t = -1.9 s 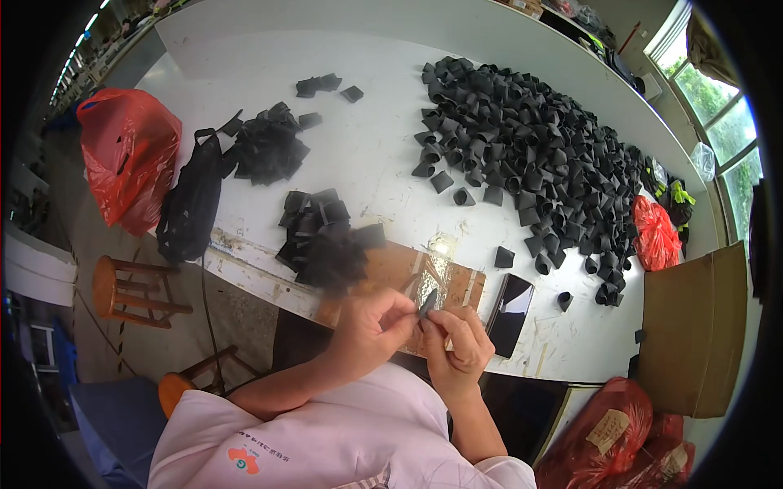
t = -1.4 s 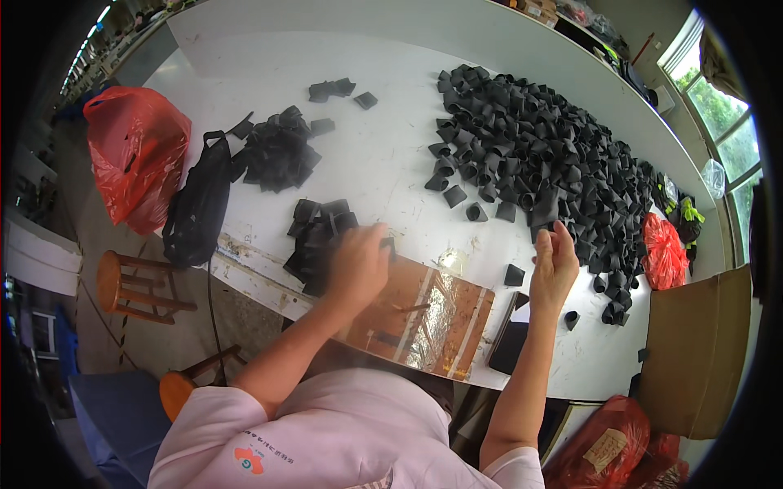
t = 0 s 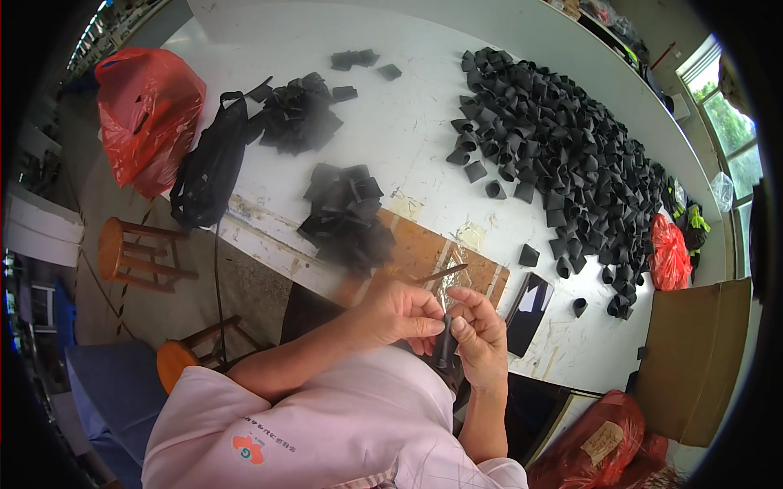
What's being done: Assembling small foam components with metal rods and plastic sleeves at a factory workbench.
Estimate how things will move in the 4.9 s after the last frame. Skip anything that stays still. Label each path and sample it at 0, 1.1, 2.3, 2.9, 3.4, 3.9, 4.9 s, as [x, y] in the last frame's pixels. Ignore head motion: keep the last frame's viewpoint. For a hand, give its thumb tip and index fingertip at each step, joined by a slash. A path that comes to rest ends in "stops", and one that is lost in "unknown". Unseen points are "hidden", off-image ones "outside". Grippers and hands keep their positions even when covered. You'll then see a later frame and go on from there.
small black fabric sleeve: [445, 341] [443, 311] [450, 278] [439, 276] [429, 274] [455, 277] [528, 230]
left hand: [441, 326]/[441, 329] [439, 303]/[435, 308] [427, 263]/[434, 247] [454, 276]/[461, 256] [416, 257]/[415, 262] [441, 269]/[440, 260] [352, 211]/[365, 207]
right hand: [454, 321]/[452, 295] [455, 298]/[453, 302] [469, 264]/[463, 285] [447, 291]/[469, 264] [454, 284]/[457, 273] [474, 283]/[479, 266] [470, 287]/[457, 302]

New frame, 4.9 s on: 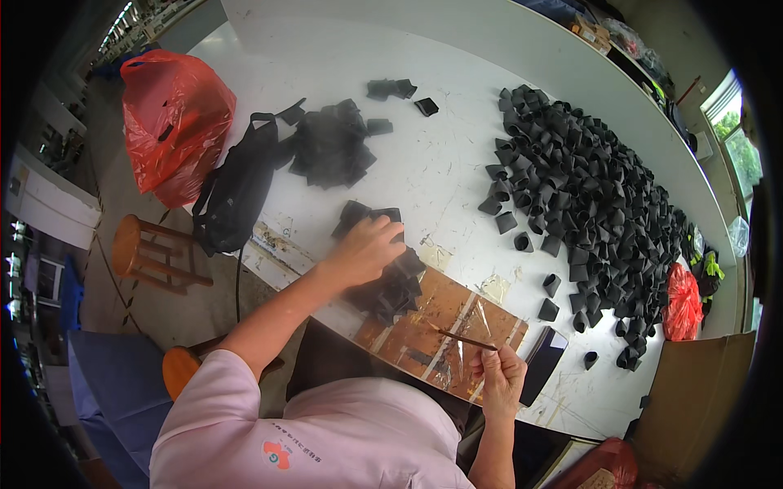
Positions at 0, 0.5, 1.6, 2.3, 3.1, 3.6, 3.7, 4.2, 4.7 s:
small black fabric sleeve: hidden [416, 261] [452, 326] [452, 365] [470, 340] [479, 337] [479, 337] [468, 330] [480, 338]
left hand: [382, 252]/[395, 250] [399, 271]/[399, 271] [433, 334]/[428, 335] [443, 366]/[449, 345] [464, 327]/[471, 310] [473, 328]/[480, 327] [473, 330]/[479, 329] [449, 315]/[460, 316] [472, 330]/[480, 327]
right hand: [492, 343]/[477, 355] [479, 344]/[468, 354] [431, 361]/[450, 349] [466, 359]/[467, 354] [486, 329]/[473, 337] [476, 342]/[491, 332] [473, 341]/[484, 337] [469, 348]/[482, 333] [469, 347]/[483, 339]

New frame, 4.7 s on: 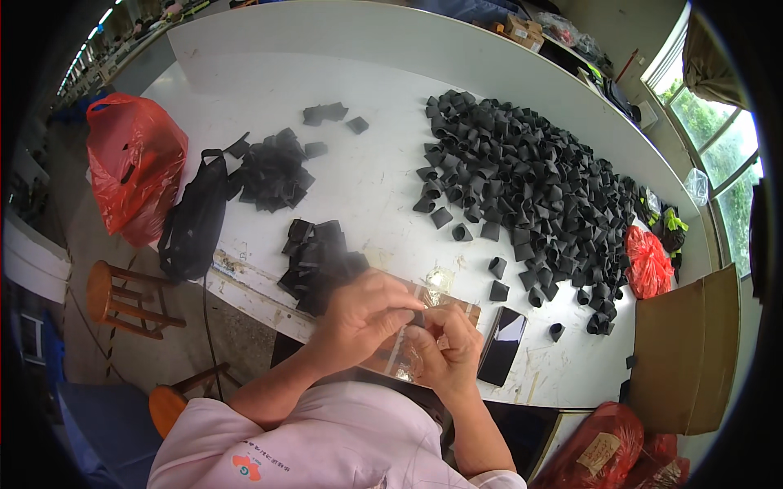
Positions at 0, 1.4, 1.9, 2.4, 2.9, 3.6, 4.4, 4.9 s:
small black fabric sleeve: [417, 318] [420, 334] [418, 336] hidden hidden hidden hidden hidden
small black fabric sleeve: [356, 263] [356, 263] [356, 263] [361, 264] [374, 281] [407, 343] [408, 320] [409, 322]
left hand: [406, 310]/[413, 306] [402, 337]/[399, 336] [399, 345]/[402, 343] [340, 271]/[353, 266] [357, 290]/[359, 286] [395, 343]/[395, 331] [398, 311]/[403, 296] [394, 312]/[397, 301]
right hand: [411, 329]/[422, 319] [423, 351]/[435, 350] [433, 350]/[432, 343] [491, 317]/[484, 313] [421, 351]/[422, 346] [415, 336]/[417, 334] [425, 306]/[415, 319] [402, 334]/[423, 313]

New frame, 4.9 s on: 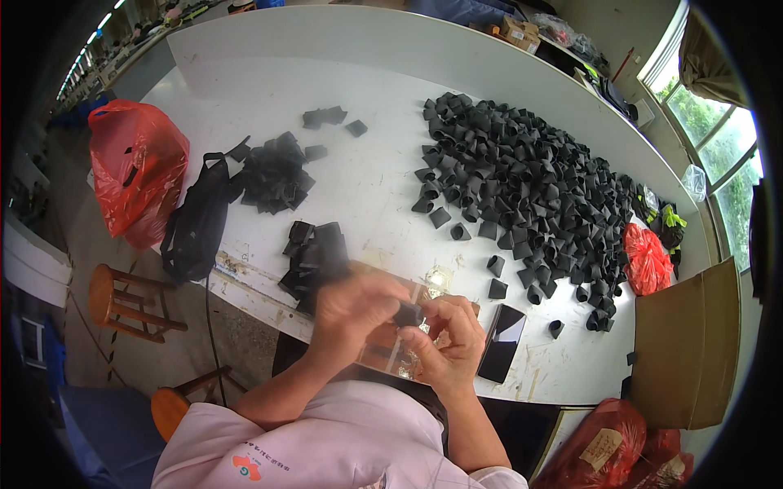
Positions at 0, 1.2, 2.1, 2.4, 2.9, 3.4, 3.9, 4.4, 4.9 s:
small black fabric sleeve: [407, 314] [526, 230] hidden hidden hidden hidden hidden hidden hidden
small black fabric sleeve: hidden hidden [292, 221] [378, 335] [407, 368] [410, 331] [402, 332] [406, 332] [403, 312]
left hand: [393, 305]/[396, 294] [326, 239]/[319, 231] [293, 225]/[290, 224] [355, 322]/[355, 321] [393, 355]/[397, 352] [396, 340]/[396, 338] [391, 336]/[396, 321] [382, 316]/[398, 300] [388, 295]/[397, 288]
right hand: [401, 327]/[421, 306] [515, 260]/[498, 265] [433, 333]/[429, 345] [394, 341]/[396, 333] [420, 348]/[413, 348] [404, 347]/[412, 336] [411, 337]/[409, 336] [429, 310]/[420, 329] [422, 296]/[413, 316]

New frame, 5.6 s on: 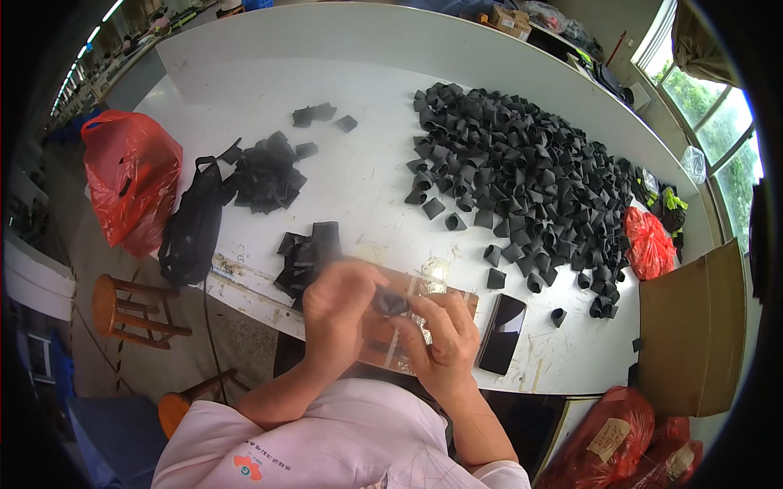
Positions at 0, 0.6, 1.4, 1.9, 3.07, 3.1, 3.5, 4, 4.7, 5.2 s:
small black fabric sleeve: [390, 302] [393, 312] [409, 306] hidden hidden hidden hidden hidden hidden hidden
small black fabric sleeve: [325, 236] [325, 236] [325, 236] [331, 238] [398, 339] [397, 339] [396, 315] [399, 332] [401, 304] [412, 311]
left hand: [376, 288]/[378, 288] [383, 303]/[383, 290] [401, 305]/[400, 298] [318, 226]/[307, 218] [383, 331]/[385, 332] [384, 331]/[385, 331] [384, 325]/[383, 319] [384, 322]/[384, 315] [388, 289]/[396, 279] [406, 305]/[408, 290]
right hand: [396, 322]/[413, 300] [422, 332]/[427, 325] [406, 315]/[413, 311] [478, 272]/[460, 281] [403, 353]/[407, 337] [399, 352]/[406, 335] [401, 330]/[403, 322] [416, 322]/[412, 340] [416, 287]/[411, 308] [415, 308]/[428, 298]

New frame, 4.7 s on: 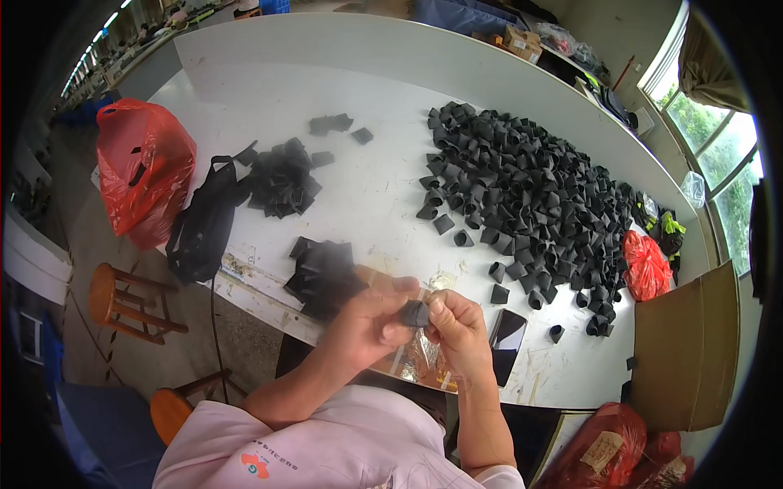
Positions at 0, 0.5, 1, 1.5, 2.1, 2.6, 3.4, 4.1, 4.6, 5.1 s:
small black fabric sleeve: hidden hidden hidden hidden hidden hidden [376, 302] [431, 344] [416, 326] [416, 338]
left hand: [406, 299]/[414, 290] [424, 314]/[426, 300] [385, 293]/[391, 295] [427, 311]/[428, 302] [420, 310]/[421, 306] [417, 312]/[421, 305] [351, 300]/[348, 298] [416, 348]/[419, 343] [402, 330]/[401, 325] [401, 332]/[404, 321]
right hand: [433, 298]/[425, 318] [432, 317]/[442, 309] [417, 318]/[429, 316] [426, 315]/[435, 317] [428, 319]/[433, 313] [436, 314]/[449, 324] [397, 346]/[404, 344] [426, 344]/[420, 342] [419, 337]/[421, 335] [434, 332]/[422, 341]

